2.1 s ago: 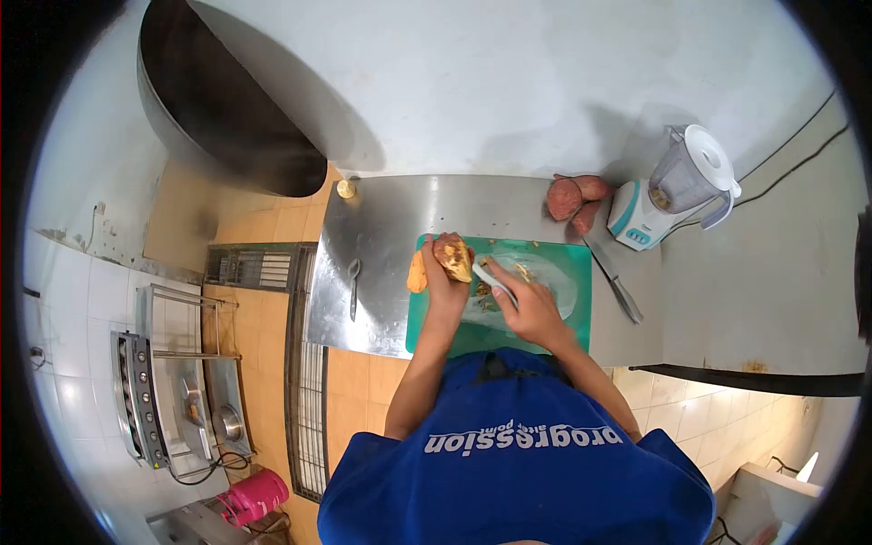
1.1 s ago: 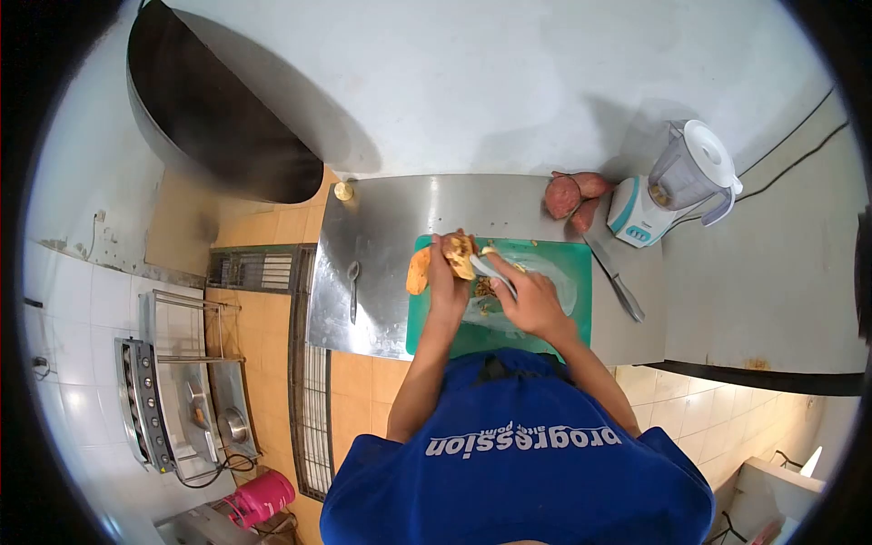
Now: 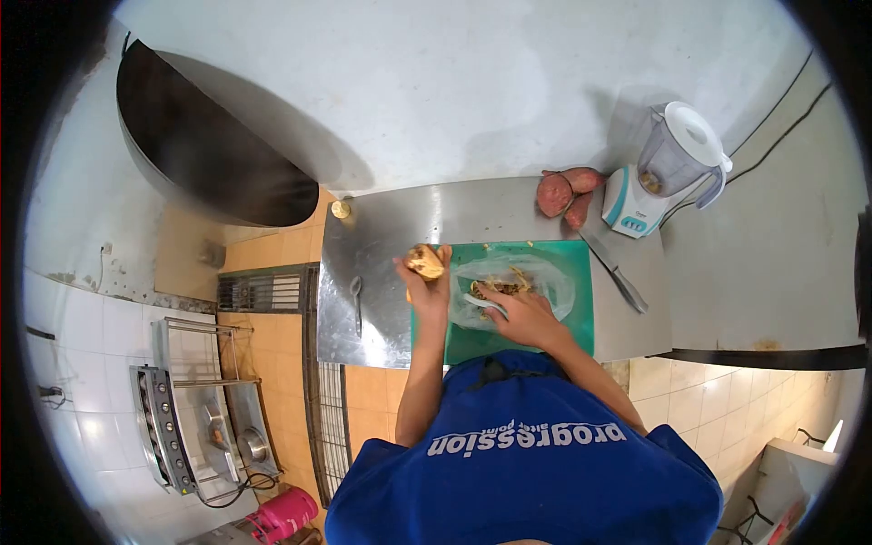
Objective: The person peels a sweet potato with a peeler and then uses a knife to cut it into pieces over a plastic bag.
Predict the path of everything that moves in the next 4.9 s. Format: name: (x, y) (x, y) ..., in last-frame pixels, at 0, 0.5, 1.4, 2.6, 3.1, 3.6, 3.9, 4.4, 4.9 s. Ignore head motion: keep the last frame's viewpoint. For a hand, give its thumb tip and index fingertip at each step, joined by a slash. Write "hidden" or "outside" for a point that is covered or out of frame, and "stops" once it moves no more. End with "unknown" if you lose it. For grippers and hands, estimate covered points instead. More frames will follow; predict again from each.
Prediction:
partly peeled stubby sweet potato: (426, 262) (467, 259) (460, 257) (463, 266) (460, 265) (456, 264) (457, 266) (457, 266) (463, 262)
pale Y-shaped peeler: (485, 304) (488, 275) (536, 297) (479, 278) (479, 282) (473, 278) (477, 285) (492, 282) (486, 279)
left hand: (393, 254)/(416, 246) (443, 244)/(458, 237) (460, 256)/(463, 247) (441, 246)/(459, 253) (437, 246)/(452, 252) (433, 246)/(449, 252) (432, 249)/(450, 251) (429, 249)/(448, 248) (442, 242)/(456, 250)
right hand: (491, 307)/(483, 283) (493, 282)/(491, 249) (532, 298)/(536, 294) (483, 283)/(470, 247) (483, 291)/(472, 255) (481, 286)/(469, 252) (483, 295)/(471, 260) (496, 290)/(488, 259) (489, 287)/(482, 255)

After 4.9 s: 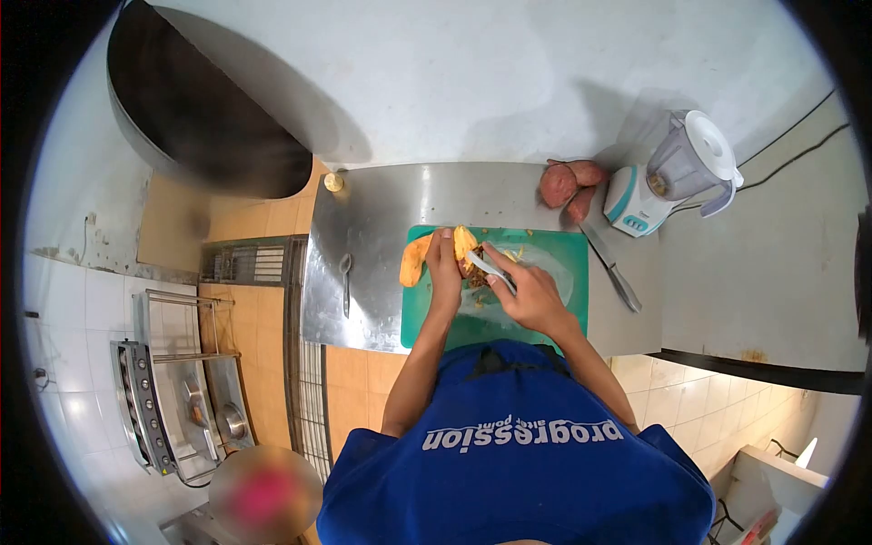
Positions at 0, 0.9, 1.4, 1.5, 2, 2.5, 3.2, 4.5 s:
pale Y-shaped peeler: (489, 268) (490, 277) (498, 268) (492, 268) (496, 274) (514, 293) (496, 284) (506, 262)
left hand: (444, 225)/(458, 234) (438, 231)/(456, 236) (447, 230)/(462, 233) (448, 228)/(463, 232) (448, 231)/(464, 237) (447, 222)/(466, 224) (441, 216)/(460, 216) (466, 222)/(479, 229)
right hand: (492, 277)/(487, 243) (495, 285)/(489, 252) (502, 276)/(496, 243) (496, 277)/(491, 244) (501, 284)/(495, 251) (523, 300)/(516, 271) (498, 290)/(492, 265) (509, 269)/(502, 233)

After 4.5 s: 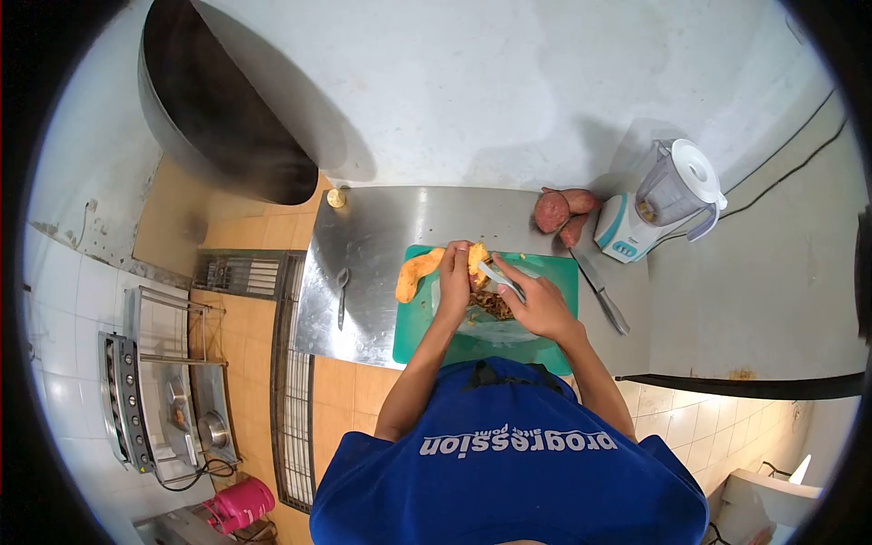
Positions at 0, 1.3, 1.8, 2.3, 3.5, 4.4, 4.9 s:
partly peeled stubby sweet potato: (477, 262) (463, 259) (451, 259) (460, 262) (451, 267) (450, 268) (462, 267)
pale Y-shaped peeler: (500, 279) (485, 285) (503, 283) (484, 290) (488, 290) (490, 302) (486, 280)
left hand: (464, 240)/(476, 248) (448, 237)/(456, 248) (431, 238)/(446, 243) (438, 240)/(451, 246) (433, 238)/(445, 244) (429, 235)/(445, 246) (451, 241)/(460, 249)
right hand: (503, 285)/(498, 251) (488, 293)/(482, 262) (498, 293)/(493, 267) (488, 299)/(482, 272) (490, 299)/(484, 272) (494, 308)/(485, 284) (490, 287)/(482, 264)

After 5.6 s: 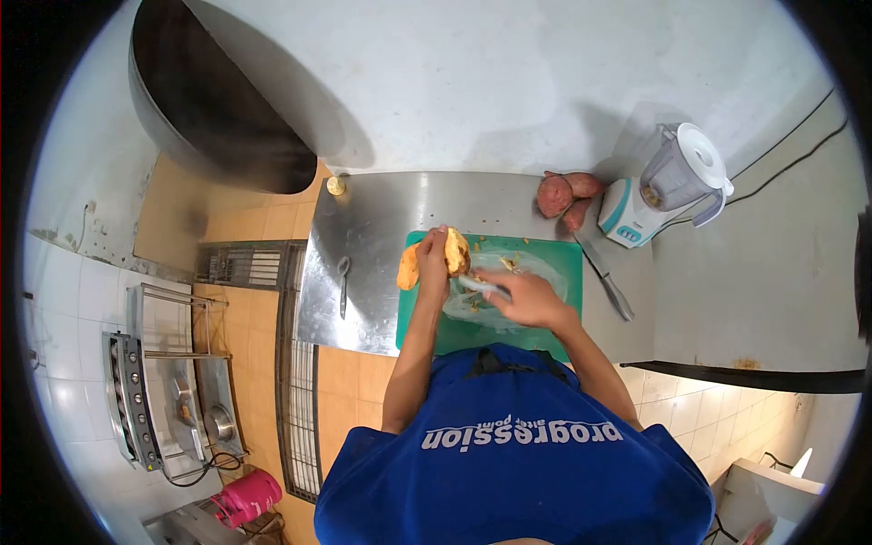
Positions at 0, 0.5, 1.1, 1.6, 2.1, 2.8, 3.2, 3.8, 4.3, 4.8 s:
partly peeled stubby sweet potato: (456, 251) (463, 254) (454, 249) (468, 252) (441, 241) (458, 251) (450, 262) (431, 294) (438, 290) (438, 290)
pale Y-shaped peeler: (484, 287) (485, 265) (485, 293) (489, 266) (479, 307) (495, 269) (510, 295) (572, 284) stops
left hand: (441, 224)/(451, 232) (444, 223)/(460, 234) (425, 226)/(448, 230) (441, 227)/(458, 231) (405, 222)/(428, 217) (437, 229)/(452, 232) (430, 240)/(445, 243) (441, 287)/(434, 284) (461, 291)/(455, 280) (482, 264)/(483, 246)
right hand: (488, 292)/(477, 267) (486, 274)/(477, 243) (487, 301)/(480, 275) (491, 271)/(481, 241) (482, 313)/(473, 288) (494, 279)/(495, 243) (511, 302)/(514, 299) (571, 291)/(586, 277) (539, 278)/(545, 261) (516, 251)/(516, 244)

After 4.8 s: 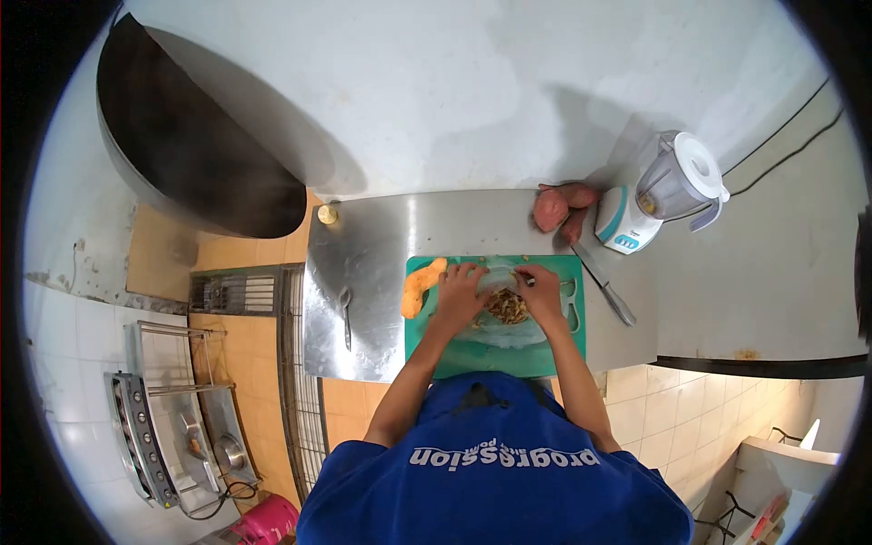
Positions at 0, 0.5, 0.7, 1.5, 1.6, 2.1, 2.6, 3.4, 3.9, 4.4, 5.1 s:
left hand: (485, 287)/(485, 269) (486, 285)/(485, 271) (476, 315)/(474, 307) (485, 301)/(489, 299) (477, 278)/(479, 272) (477, 263)/(472, 259) (481, 281)/(487, 275) (477, 281)/(470, 301) (485, 301)/(494, 305) (490, 350)/(490, 335) (498, 309)/(492, 306)
right hand: (517, 271)/(518, 264) (515, 310)/(509, 302) (529, 288)/(525, 279) (514, 286)/(511, 281) (506, 304)/(502, 300) (488, 255)/(483, 249) (502, 259)/(502, 256) (519, 303)/(517, 295) (534, 333)/(534, 329) (541, 357)/(547, 355) (514, 316)/(518, 308)

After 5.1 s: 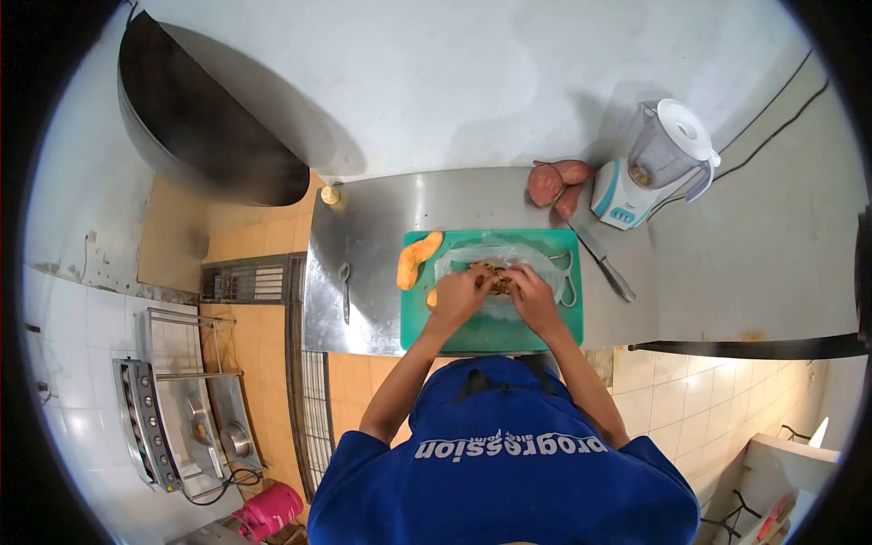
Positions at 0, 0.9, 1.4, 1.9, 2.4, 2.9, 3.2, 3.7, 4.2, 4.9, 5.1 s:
partly peeled stubby sweet potato: hidden (445, 291) (454, 291) (466, 295) (457, 292) (452, 271) (444, 248) (423, 244) (460, 245) (473, 234) (470, 231)
pale Y-shaped peeler: (565, 277) (559, 272) (561, 255) (552, 274) (537, 293) (528, 284) (506, 281) (477, 285) (490, 268) stops
left hand: (490, 278)/(485, 276) (458, 305)/(447, 280) (457, 305)/(447, 278) (469, 303)/(452, 281) (460, 303)/(452, 281) (453, 268)/(459, 263) (443, 242)/(462, 238) (441, 246)/(452, 239) (458, 239)/(472, 233) stops
right hand: (506, 284)/(509, 276) (558, 284)/(572, 252) (567, 265)/(572, 240) (556, 283)/(552, 257) (549, 304)/(544, 283) (539, 282)/(521, 257) (515, 271)/(496, 254) (473, 296)/(470, 272) (493, 276)/(487, 240) (495, 268)/(495, 241) (493, 268)/(492, 238)

